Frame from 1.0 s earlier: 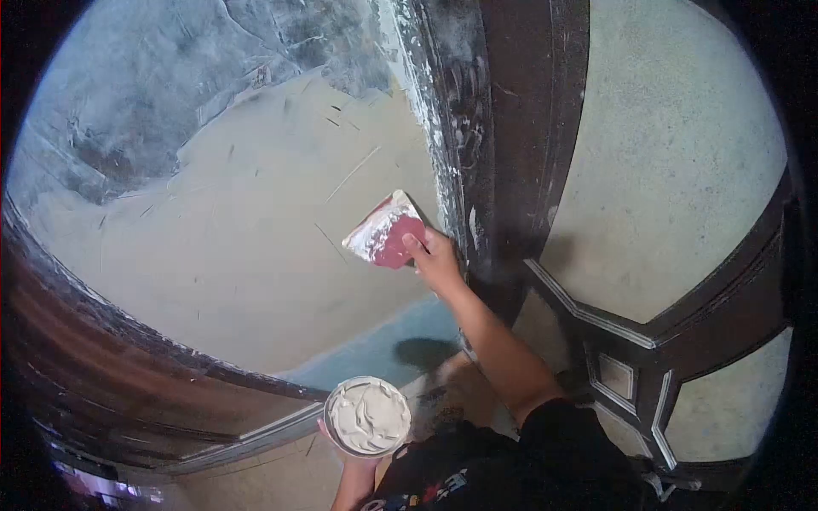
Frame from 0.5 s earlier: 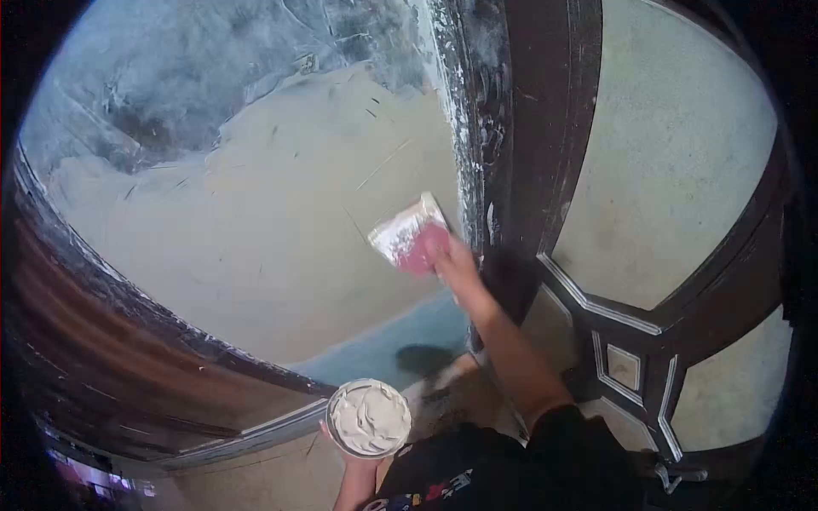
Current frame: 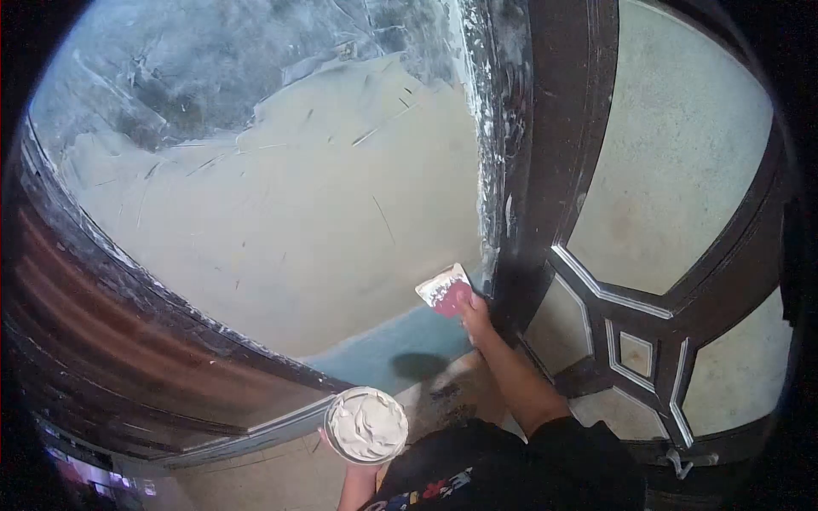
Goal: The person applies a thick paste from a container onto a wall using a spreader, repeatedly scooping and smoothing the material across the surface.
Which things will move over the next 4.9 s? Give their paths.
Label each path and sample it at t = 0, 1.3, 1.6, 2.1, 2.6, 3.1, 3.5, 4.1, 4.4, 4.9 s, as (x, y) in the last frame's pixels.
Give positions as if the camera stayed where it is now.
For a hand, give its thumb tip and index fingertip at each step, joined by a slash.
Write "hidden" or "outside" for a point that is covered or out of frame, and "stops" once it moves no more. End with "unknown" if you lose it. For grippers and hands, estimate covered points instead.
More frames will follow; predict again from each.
red plastic putty spreader: (446, 290) (386, 214) (388, 245) (398, 329) (273, 241) (346, 290) (395, 327) (368, 301) (385, 316) (367, 308)
round tub of white paste: (367, 425) (362, 421) (356, 421) (340, 435) (332, 431) (328, 433) (325, 434) (327, 433) stops
left hand: (317, 415)/(361, 380) (311, 424)/(354, 393) (309, 423)/(351, 391) (294, 437)/(327, 406) (285, 433)/(319, 402) unknown
right hand: (458, 286)/(453, 284) (401, 217)/(398, 220) (407, 252)/(401, 252) (406, 320)/(404, 319) (290, 250)/(298, 253) (365, 296)/(365, 298) (405, 320)/(403, 323) (384, 304)/(383, 303) (396, 312)/(394, 309) (382, 309)/(379, 311)

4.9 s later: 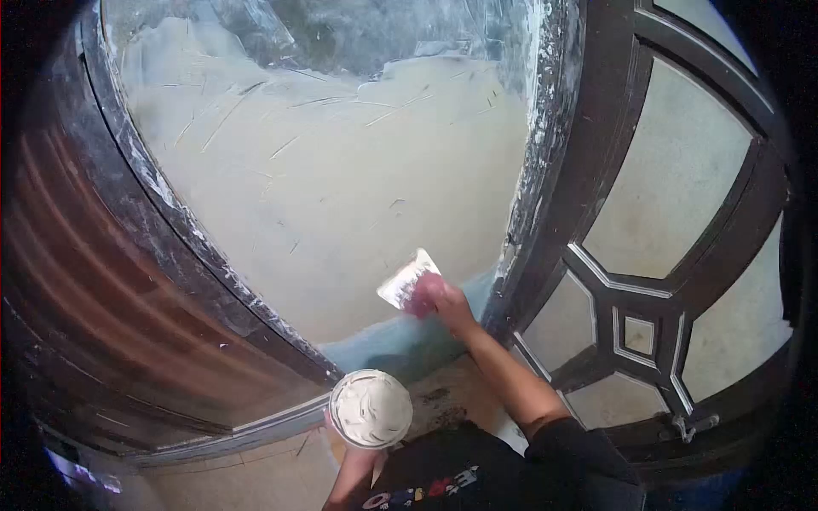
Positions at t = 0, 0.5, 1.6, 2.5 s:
red plastic putty spreader: (413, 285) (391, 289) (425, 320) (423, 338)
left hand: (319, 409)/(360, 379) (320, 408)/(363, 381) (317, 408)/(350, 388) (304, 403)/(337, 379)
right hand: (431, 285)/(422, 289) (412, 287)/(407, 288) (436, 315)/(429, 320) (430, 343)/(433, 334)

